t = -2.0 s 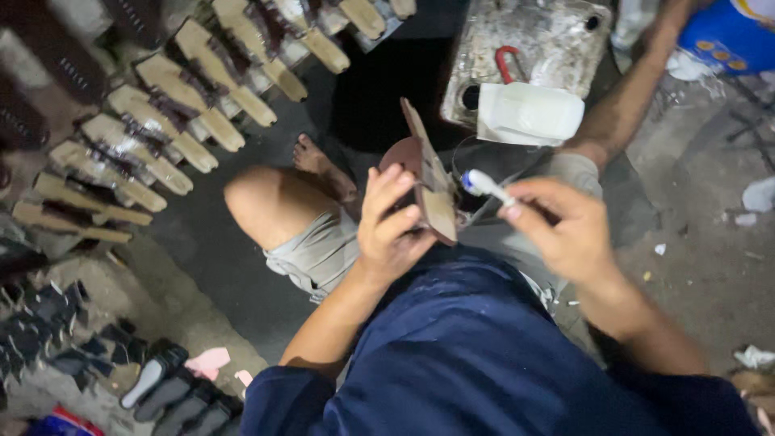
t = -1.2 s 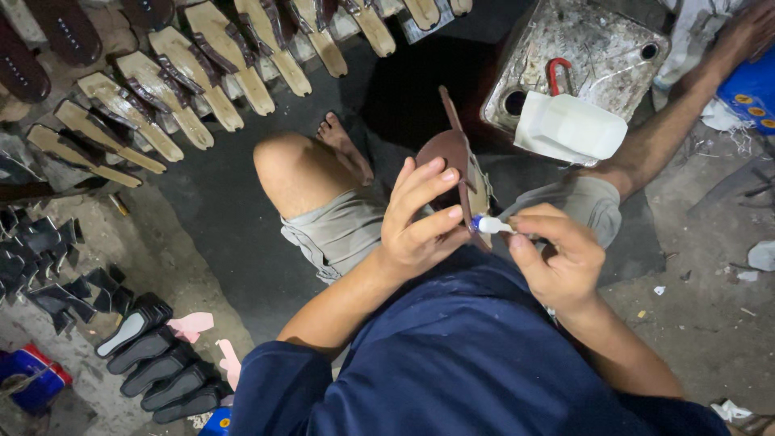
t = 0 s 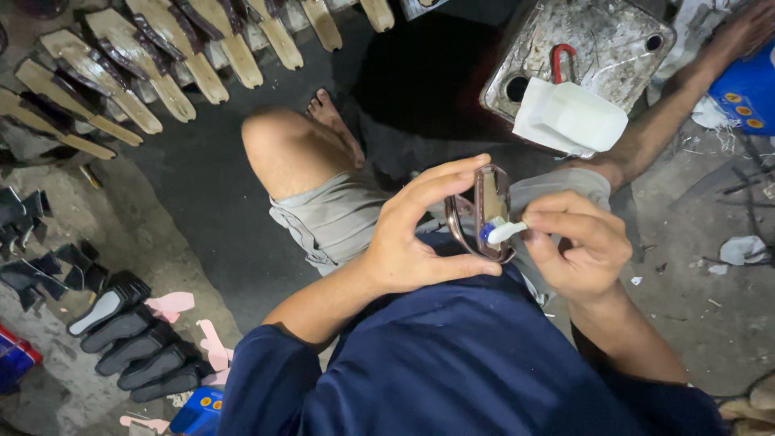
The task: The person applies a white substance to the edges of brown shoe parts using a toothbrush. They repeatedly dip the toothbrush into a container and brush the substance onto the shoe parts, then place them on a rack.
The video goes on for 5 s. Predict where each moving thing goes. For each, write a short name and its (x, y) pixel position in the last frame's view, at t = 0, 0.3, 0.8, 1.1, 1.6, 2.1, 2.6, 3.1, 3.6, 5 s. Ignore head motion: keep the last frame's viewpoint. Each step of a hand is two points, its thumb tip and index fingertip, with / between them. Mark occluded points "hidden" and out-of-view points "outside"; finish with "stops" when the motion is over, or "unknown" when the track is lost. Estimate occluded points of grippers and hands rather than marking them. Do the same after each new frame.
white and blue toothbrush: (523, 226) (529, 227) (531, 226) (543, 235) (498, 163) (612, 136) (606, 147) (524, 203) (538, 214) (538, 218)
brown sandal with tan underside: (482, 213) (486, 224) (487, 234) (487, 233) (455, 217) (433, 189) (440, 184) (477, 212) stops
left hand: (492, 272)/(470, 176) (486, 285)/(472, 171) (472, 284)/(469, 164) (468, 272)/(470, 154) (417, 163)/(465, 136) (398, 145)/(443, 144) (404, 160)/(424, 113) (467, 248)/(462, 153) (468, 255)/(469, 161) (471, 265)/(468, 170)
right hand: (528, 223)/(536, 214) (534, 221)/(540, 210) (540, 222)/(544, 212) (548, 224)/(553, 217) (512, 169)/(508, 158) (602, 139)/(602, 133) (605, 148)/(609, 143) (526, 208)/(532, 197) (545, 208)/(549, 198) (546, 212)/(551, 203)

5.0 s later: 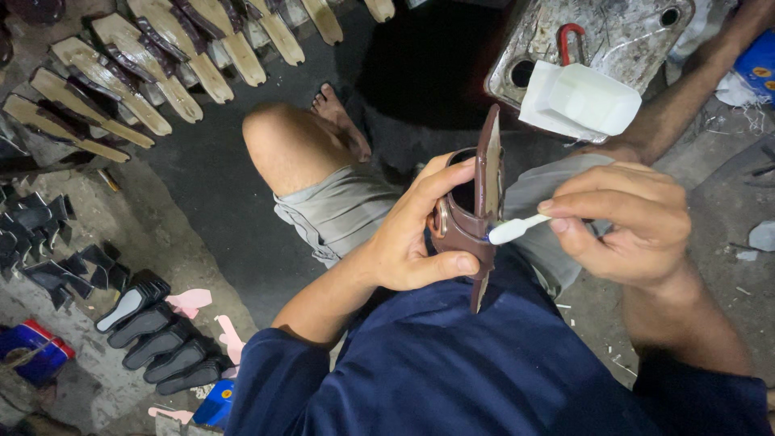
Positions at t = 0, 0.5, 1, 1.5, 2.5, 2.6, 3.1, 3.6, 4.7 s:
white and blue toothbrush: (542, 218) (552, 214) (636, 102) (546, 199) (550, 185) (540, 191) (527, 213) (527, 205) (533, 221)
brown sandal with tan underside: (477, 212) (483, 215) (456, 199) (471, 213) (485, 228) (483, 222) (472, 211) (473, 210) (461, 196)
left hand: (473, 268)/(467, 169) (464, 256)/(458, 155) (426, 163)/(432, 126) (453, 197)/(448, 130) (474, 222)/(470, 145) (467, 216)/(462, 141) (447, 196)/(429, 133) (446, 189)/(428, 131) (432, 187)/(405, 122)
right hand: (551, 211)/(556, 202) (562, 209)/(565, 199) (611, 99)/(614, 99) (552, 202)/(553, 188) (561, 187)/(568, 180) (551, 188)/(559, 181) (533, 213)/(539, 204) (533, 203)/(542, 199) (541, 218)/(548, 209)

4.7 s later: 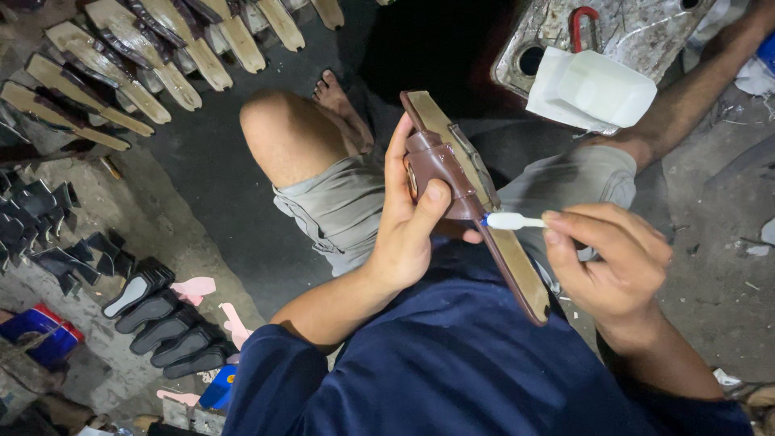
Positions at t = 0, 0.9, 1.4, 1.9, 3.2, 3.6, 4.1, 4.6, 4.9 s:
white and blue toothbrush: (541, 223) (615, 221) (648, 100) (640, 166) (525, 235) (529, 234) (537, 207) (560, 199) (567, 187)
brown sandal with tan underside: (466, 196) (531, 152) (465, 132) (452, 161) (466, 152) (473, 152) (495, 170) (504, 179) (507, 178)
left hand: (437, 187)/(409, 117) (495, 203)/(459, 121) (477, 173)/(439, 107) (462, 166)/(441, 147) (475, 163)/(462, 154) (476, 172)/(467, 144) (491, 202)/(490, 155) (500, 214)/(502, 151) (498, 216)/(501, 155)
right hand: (550, 219)/(557, 211) (569, 189)/(599, 186) (622, 84)/(621, 76) (632, 174)/(625, 158) (527, 237)/(532, 225) (532, 236)/(538, 225) (542, 212)/(548, 200) (568, 203)/(576, 191) (574, 192)/(587, 180)

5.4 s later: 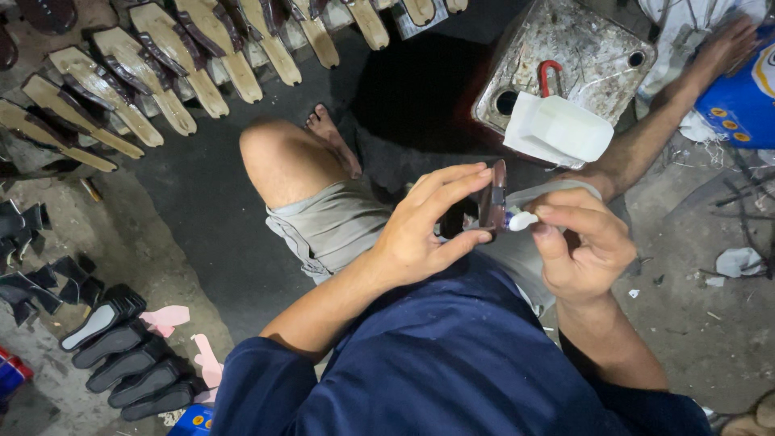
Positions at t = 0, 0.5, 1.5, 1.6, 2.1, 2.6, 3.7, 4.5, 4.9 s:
white and blue toothbrush: (533, 218) (569, 121) (528, 192) (529, 196) (526, 198) (490, 249) (532, 213) (516, 118) (365, 151)
brown sandal with tan underside: (490, 201) (485, 209) (480, 201) (481, 199) (478, 198) (454, 175) (455, 177) (431, 179) (281, 209)
left hand: (485, 240)/(486, 174) (464, 231)/(486, 167) (457, 223)/(475, 157) (458, 223)/(476, 157) (459, 217)/(474, 151) (435, 192)/(437, 127) (461, 199)/(430, 140) (365, 264)/(273, 184) (272, 266)/(154, 211)
right hand: (535, 220)/(545, 208) (567, 140)/(573, 131) (537, 193)/(543, 185) (536, 195)/(542, 188) (528, 198)/(537, 191) (498, 244)/(502, 240) (552, 204)/(515, 180) (484, 184)/(465, 139) (364, 189)/(346, 155)

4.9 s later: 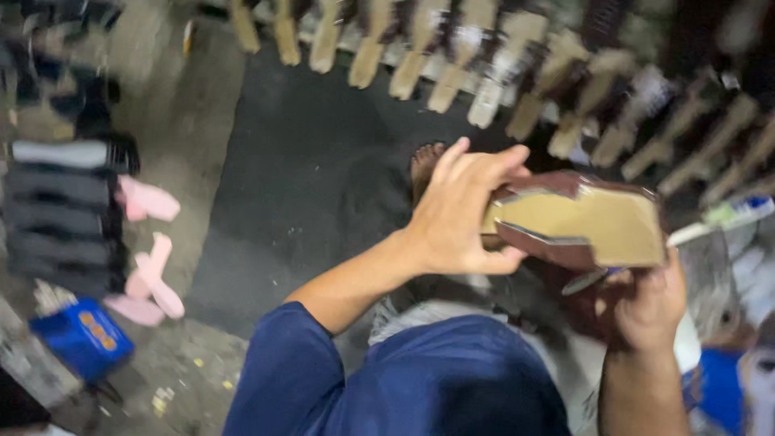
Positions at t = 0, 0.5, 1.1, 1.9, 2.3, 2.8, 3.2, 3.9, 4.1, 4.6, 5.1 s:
white and blue toothbrush: (678, 237) (639, 271) (582, 230) (610, 288) (646, 299) (714, 427) outside (657, 431) (655, 397) (738, 405) (735, 381)
brown sandal with tan underside: (569, 220) (190, 2) outside hidden hidden hidden hidden hidden hidden (579, 215) (579, 215)
brown sandal with tan underside: hidden hidden hidden hidden (559, 86) (711, 349) (733, 415) (649, 363) (646, 354) (707, 341) (699, 350)
left hand: (513, 250)/(512, 150) (225, 1)/outside outside outside (542, 193)/(567, 186) (595, 368)/(599, 367) (614, 366)/(620, 356) (678, 344)/(688, 303) (665, 334)/(678, 292) (670, 371)/(729, 310) (662, 371)/(725, 335)
right hand: (652, 261)/(632, 220) (556, 259)/(546, 271) (494, 226)/(488, 247) (582, 277)/(571, 278) (589, 297)/(598, 290) (648, 416)/(681, 419) outside (619, 421)/(637, 417) (642, 409)/(650, 407) (733, 410)/(737, 399) (734, 393)/(738, 380)

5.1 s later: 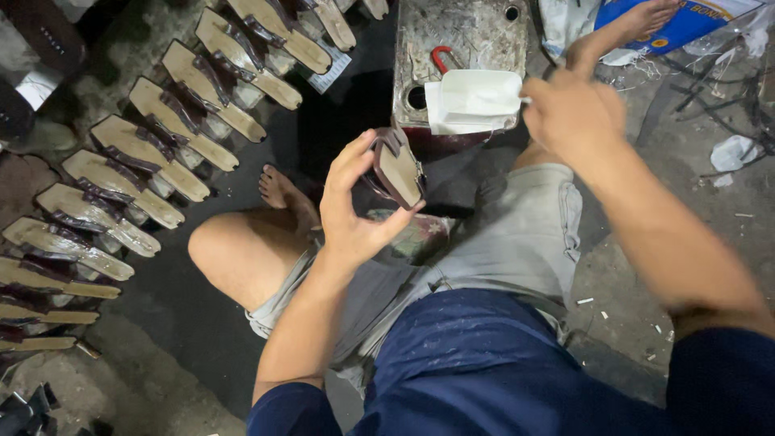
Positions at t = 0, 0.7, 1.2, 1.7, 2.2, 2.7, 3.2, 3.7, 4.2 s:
white and blue toothbrush: (523, 99) (483, 201) (480, 203) (482, 206) (480, 206) (482, 211) (480, 216) (496, 219) (472, 198)
brown sandal with tan underside: (395, 170) (421, 163) (425, 178) (431, 202) (431, 211) (432, 216) (428, 231) (428, 234) (415, 235)
left hand: (417, 202)/(371, 151) (441, 220)/(435, 212) (444, 228)/(423, 212) (445, 242)/(423, 200) (445, 254)/(417, 183) (442, 261)/(416, 172) (427, 262)/(410, 168) (417, 253)/(413, 164) (397, 230)/(413, 162)
right hand: (532, 109)/(526, 95) (495, 210)/(495, 199) (490, 213)/(490, 200) (490, 210)/(494, 201) (487, 207)/(492, 198) (491, 211)/(496, 202) (487, 214)/(490, 207) (504, 208)/(504, 199) (482, 195)/(482, 190)

